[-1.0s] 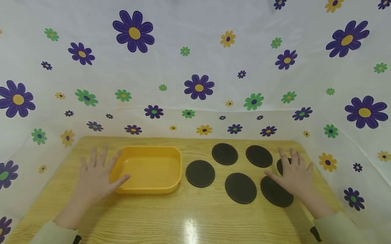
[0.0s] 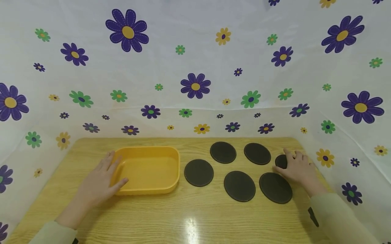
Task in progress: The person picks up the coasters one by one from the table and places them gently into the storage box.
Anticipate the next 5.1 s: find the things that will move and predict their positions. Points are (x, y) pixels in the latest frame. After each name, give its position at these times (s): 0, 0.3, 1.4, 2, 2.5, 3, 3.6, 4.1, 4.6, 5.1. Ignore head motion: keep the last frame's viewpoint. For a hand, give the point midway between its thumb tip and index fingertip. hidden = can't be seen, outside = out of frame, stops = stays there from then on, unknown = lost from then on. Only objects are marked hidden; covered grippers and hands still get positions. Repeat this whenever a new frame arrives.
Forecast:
round black coaster: (290, 167) (290, 167) (276, 156) (245, 147) (210, 147) (176, 153) (156, 165) (159, 173) stops
right hand: (277, 157) (278, 159) (265, 153) (236, 145) (202, 146) (170, 153) (149, 166) (150, 172) (151, 168) (165, 159)

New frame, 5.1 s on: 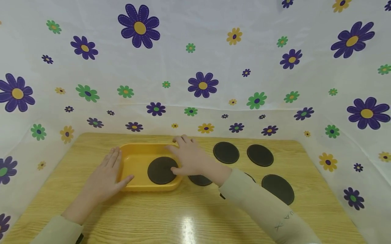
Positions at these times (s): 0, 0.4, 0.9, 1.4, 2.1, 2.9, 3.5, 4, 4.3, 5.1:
round black coaster: (202, 173) (202, 173) (202, 173) (202, 171) (203, 168) (189, 147) (165, 156) (163, 166) (163, 169) (164, 170)
right hand: (170, 157) (188, 157) (194, 167) (194, 170) (195, 167) (182, 148) (160, 157) (156, 166) (156, 169) (164, 160)

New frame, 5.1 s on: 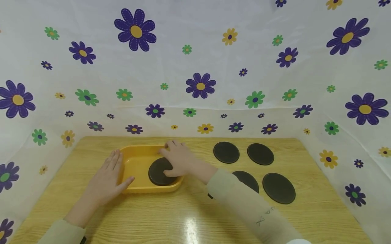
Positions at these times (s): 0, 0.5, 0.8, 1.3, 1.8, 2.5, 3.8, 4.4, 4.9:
round black coaster: (226, 152) (226, 152) (226, 152) (226, 152) (226, 152) (226, 150) (194, 147) (169, 156) (162, 165)
right hand: (164, 161) (185, 151) (197, 148) (212, 149) (216, 151) (215, 152) (185, 149) (161, 158) (154, 166)

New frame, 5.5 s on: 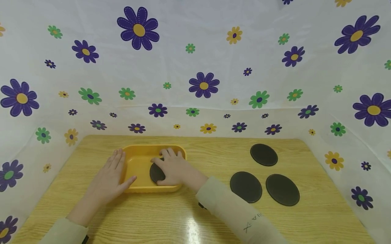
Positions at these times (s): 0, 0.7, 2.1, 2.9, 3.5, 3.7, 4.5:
round black coaster: (246, 187) (246, 187) (246, 187) (246, 187) (247, 186) (247, 186) (229, 169)
right hand: (156, 170) (160, 166) (214, 178) (232, 183) (233, 184) (234, 184) (217, 169)

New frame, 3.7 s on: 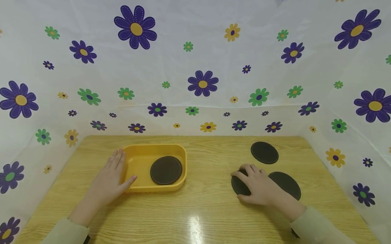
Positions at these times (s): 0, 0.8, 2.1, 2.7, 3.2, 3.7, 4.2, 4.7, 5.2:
round black coaster: (247, 184) (229, 168) (173, 156) (165, 165) (166, 168) stops
right hand: (234, 182) (218, 168) (164, 159) (156, 166) (157, 167) (160, 164) (174, 154) (197, 148) (218, 145)

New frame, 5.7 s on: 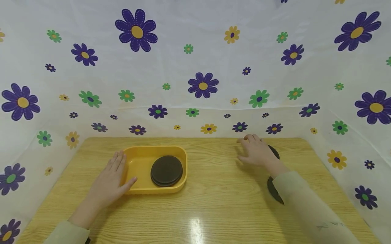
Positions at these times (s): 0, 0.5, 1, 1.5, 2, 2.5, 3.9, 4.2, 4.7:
round black coaster: (266, 155) (266, 155) (265, 154) (264, 153) (260, 151) (247, 149) (199, 154) (190, 158) (177, 165)
right hand: (237, 148) (249, 149) (252, 150) (253, 150) (249, 150) (238, 147) (191, 157) (181, 161) (169, 168)

